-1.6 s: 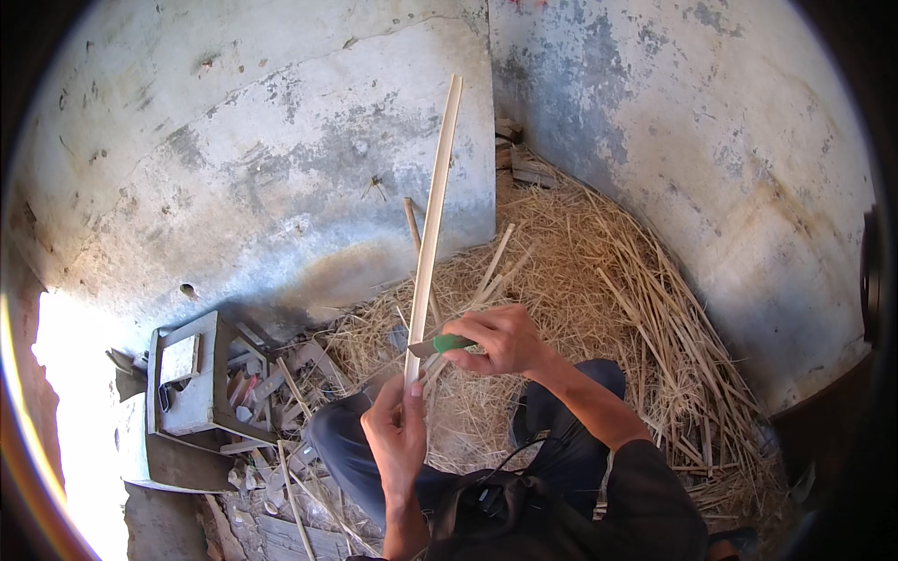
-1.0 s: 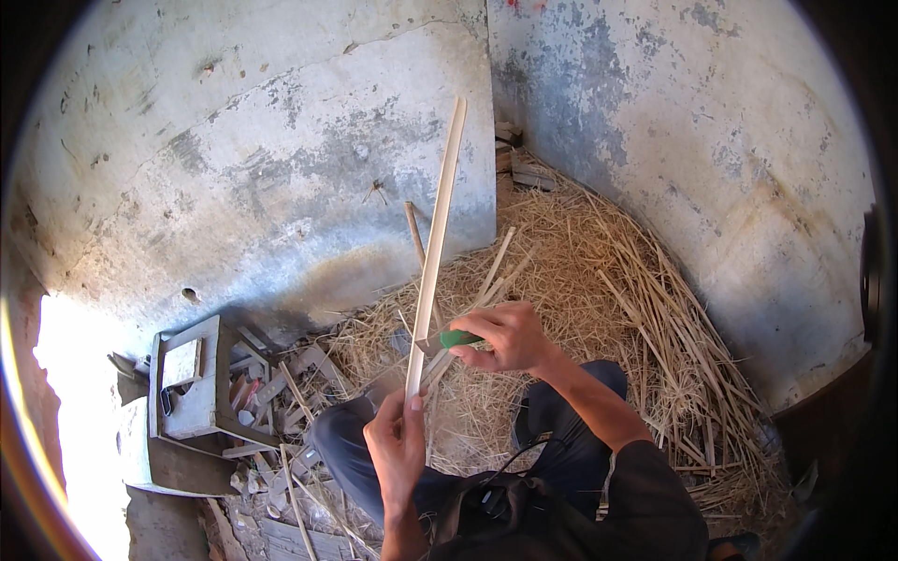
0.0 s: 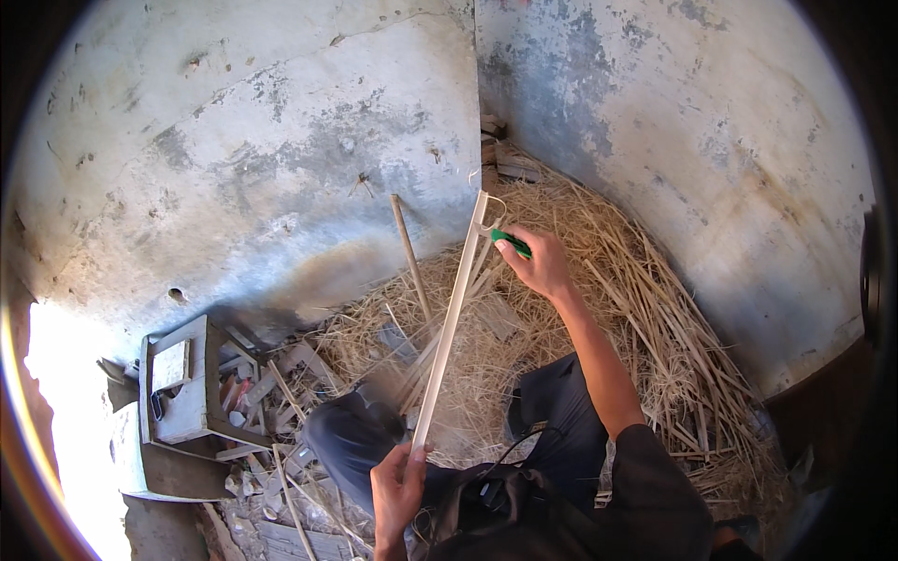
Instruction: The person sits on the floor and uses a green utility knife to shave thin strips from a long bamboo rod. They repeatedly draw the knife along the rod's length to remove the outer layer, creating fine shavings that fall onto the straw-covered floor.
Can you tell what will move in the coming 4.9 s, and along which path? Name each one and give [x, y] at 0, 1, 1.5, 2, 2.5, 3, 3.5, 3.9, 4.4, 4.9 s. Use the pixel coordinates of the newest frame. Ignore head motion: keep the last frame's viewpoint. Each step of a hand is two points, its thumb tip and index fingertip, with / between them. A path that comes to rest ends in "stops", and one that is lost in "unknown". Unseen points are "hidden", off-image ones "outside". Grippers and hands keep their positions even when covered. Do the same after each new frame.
long split bamboo strip: [449, 328] [415, 266] [418, 249] [417, 254] [455, 304] [459, 342] [417, 276] [414, 244] [431, 249] [427, 242]
green utility knife: [505, 238] [450, 319] [435, 347] [434, 342] [499, 244] [536, 214] [489, 264] [431, 347] [478, 267] [442, 347]
left hand: [420, 450]/[428, 450] [400, 400]/[418, 393] [404, 385]/[423, 383] [404, 389]/[419, 391] [423, 432]/[431, 434] [417, 457]/[422, 460] [404, 403]/[403, 403] [406, 380]/[406, 378] [415, 396]/[418, 396] [416, 383]/[413, 381]
right hand: [500, 242]/[499, 235] [444, 327]/[443, 309] [431, 359]/[432, 339] [434, 353]/[434, 334] [489, 253]/[491, 245] [527, 216]/[530, 216] [479, 272]/[479, 263] [430, 359]/[428, 342] [469, 283]/[469, 275] [440, 357]/[440, 339]

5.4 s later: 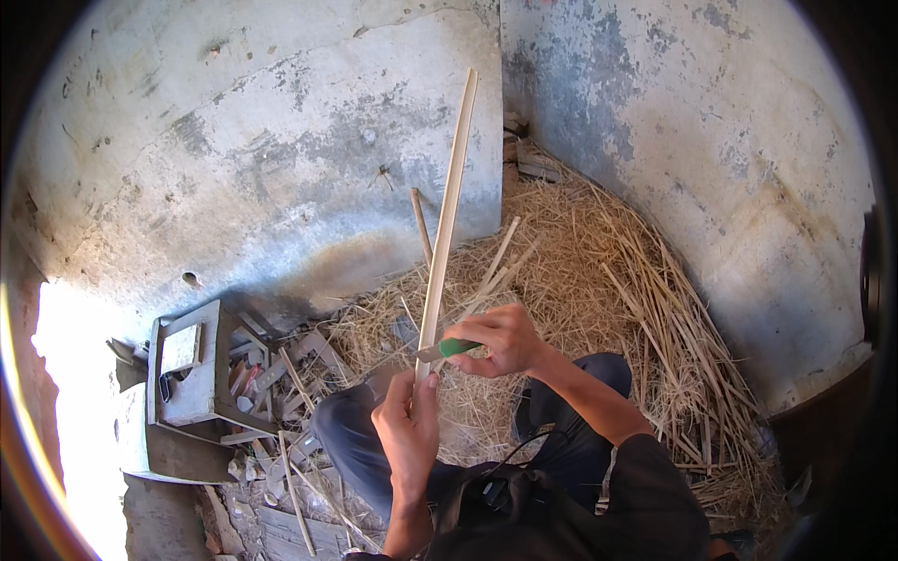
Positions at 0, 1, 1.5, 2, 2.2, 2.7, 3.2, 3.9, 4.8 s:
long split bamboo strip: [445, 238] [447, 268] [443, 291] [443, 329] [453, 354] [412, 327] [477, 306] [452, 252] [455, 228]
green utility knife: [453, 348] [472, 313] [477, 297] [495, 262] [532, 216] [546, 266] [517, 258] [507, 255] [458, 344]
left hand: [430, 379]/[424, 377] [428, 401]/[423, 402] [420, 428]/[417, 429] [417, 457]/[418, 463] [415, 477]/[419, 481] [396, 441]/[399, 434] [437, 422]/[438, 412] [409, 407]/[413, 416] [425, 397]/[421, 410]
right hand: [449, 359]/[452, 340] [466, 323]/[468, 307] [469, 311]/[472, 296] [488, 269]/[487, 254] [530, 220]/[526, 221] [541, 275]/[554, 275] [492, 265]/[480, 259] [503, 265]/[486, 260] [454, 362]/[450, 336]

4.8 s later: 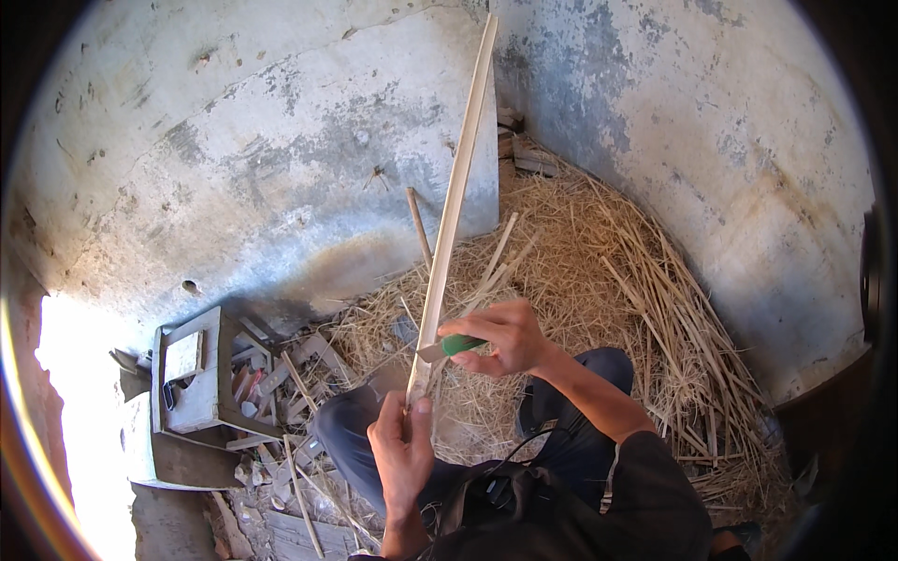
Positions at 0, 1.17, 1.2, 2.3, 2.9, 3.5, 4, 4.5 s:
long split bamboo strip: [449, 227] [444, 263] [438, 256] [483, 267] [417, 238] [435, 240] [429, 249] [464, 288]
green utility knife: [456, 344] [518, 260] [501, 278] [519, 236] [447, 360] [453, 347] [449, 344] [526, 249]
left hand: [424, 398]/[421, 410] [416, 435]/[420, 449] [414, 430]/[418, 442] [435, 447]/[433, 457] [408, 416]/[409, 425] [423, 421]/[425, 431] [416, 426]/[417, 442] [425, 451]/[423, 462]
right hand: [452, 362]/[448, 335] [506, 271]/[501, 261] [489, 289]/[486, 278] [498, 258]/[501, 248] [441, 372]/[444, 350] [446, 361]/[453, 339] [442, 359]/[449, 339] [516, 257]/[508, 255]

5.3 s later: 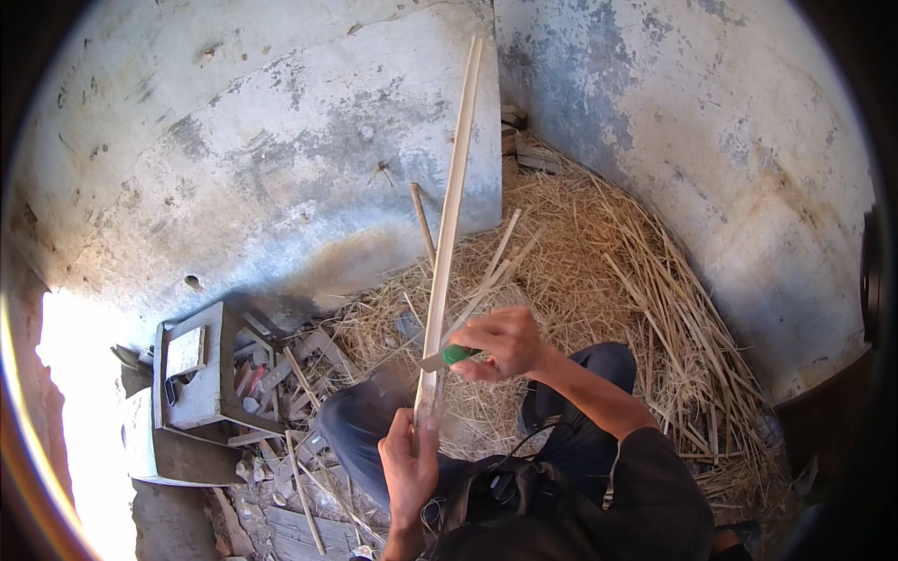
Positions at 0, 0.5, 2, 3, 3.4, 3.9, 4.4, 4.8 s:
long split bamboo strip: [448, 238] [502, 284] [479, 245] [489, 260] [497, 239] [502, 246] [485, 249] [500, 247]
green utility knife: [456, 353] [563, 202] [476, 364] [491, 369] [481, 383] [484, 382] [511, 357] [483, 385]
left hand: [430, 415]/[428, 430] [441, 451]/[435, 465] [435, 422]/[435, 439] [437, 423]/[434, 438] [446, 413]/[446, 425] [447, 416]/[452, 426] [439, 417]/[441, 433] [453, 417]/[451, 428]
right hand: [450, 367]/[458, 345] [542, 218]/[539, 218] [473, 376]/[485, 355] [484, 378]/[493, 363] [473, 394]/[483, 376] [479, 391]/[492, 369] [498, 369]/[505, 354] [477, 396]/[489, 381]

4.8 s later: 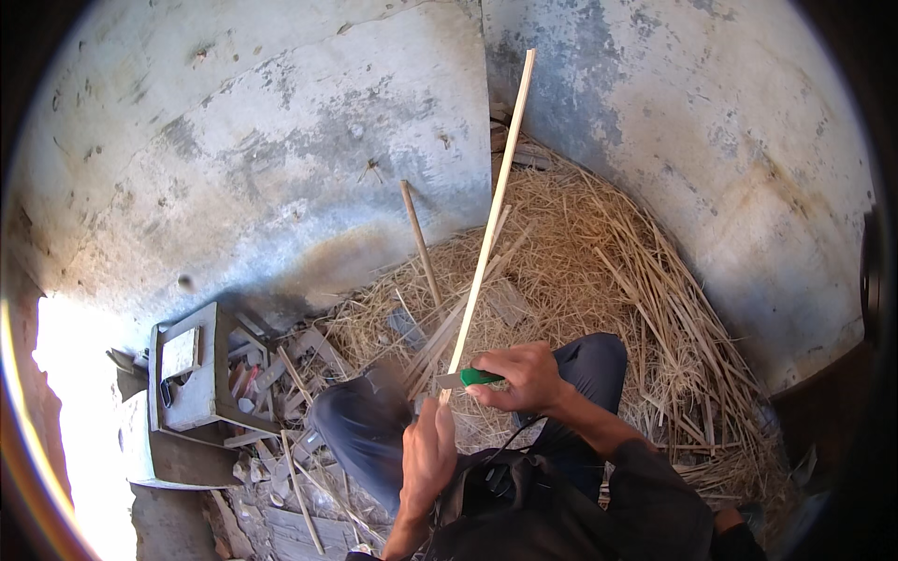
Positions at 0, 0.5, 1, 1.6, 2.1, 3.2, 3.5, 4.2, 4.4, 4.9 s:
long split bamboo strip: [488, 238] [492, 243] [457, 280] [484, 234] [497, 235] [488, 244] [491, 236] [500, 242] [497, 283] [496, 237]
green utility knife: [474, 376] [480, 371] [571, 242] [473, 376] [483, 371] [500, 353] [483, 374] [519, 314] [595, 234] [482, 377]
left hand: [446, 408]/[444, 419] [445, 412]/[445, 421] [421, 434]/[417, 446] [445, 411]/[434, 420] [447, 418]/[441, 426] [436, 419]/[446, 432] [443, 415]/[453, 422] [444, 423]/[437, 431] [439, 438]/[432, 449] [445, 417]/[439, 423]
right hand: [468, 387]/[480, 372] [474, 382]/[486, 366] [565, 248]/[562, 252] [464, 388]/[472, 368] [472, 385]/[485, 358] [492, 362]/[495, 343] [475, 389]/[480, 363] [524, 306]/[530, 294] [584, 247]/[580, 249] [472, 389]/[477, 367]

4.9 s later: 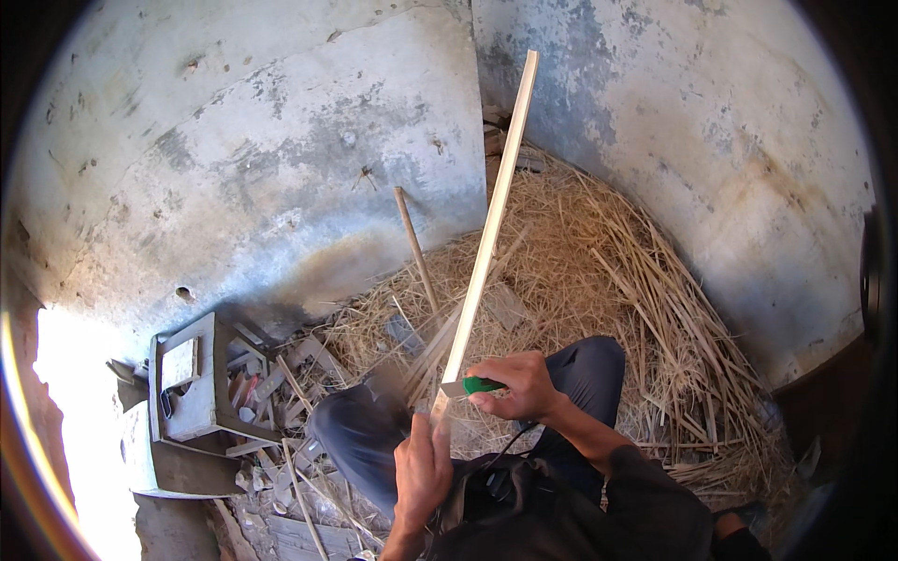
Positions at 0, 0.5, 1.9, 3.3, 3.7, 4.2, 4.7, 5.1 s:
long split bamboo strip: [488, 244] [484, 250] [468, 272] [502, 272] [482, 286] [491, 307] [452, 327] [468, 288]
green utility knife: [477, 384] [478, 378] [533, 293] [526, 319] [516, 308] [543, 239] [579, 185] [536, 241]
left hand: [441, 425]/[436, 431] [441, 426]/[434, 437] [429, 438]/[426, 455] [446, 446]/[448, 455] [437, 453]/[435, 472] [438, 463]/[436, 481] [420, 464]/[421, 479] [428, 435]/[422, 445]
right hand: [467, 397]/[472, 375] [470, 389]/[478, 367] [527, 300]/[526, 289] [507, 336]/[513, 316] [507, 317]/[511, 297] [531, 248]/[530, 238] [569, 185]/[581, 186] [528, 252]/[529, 247]

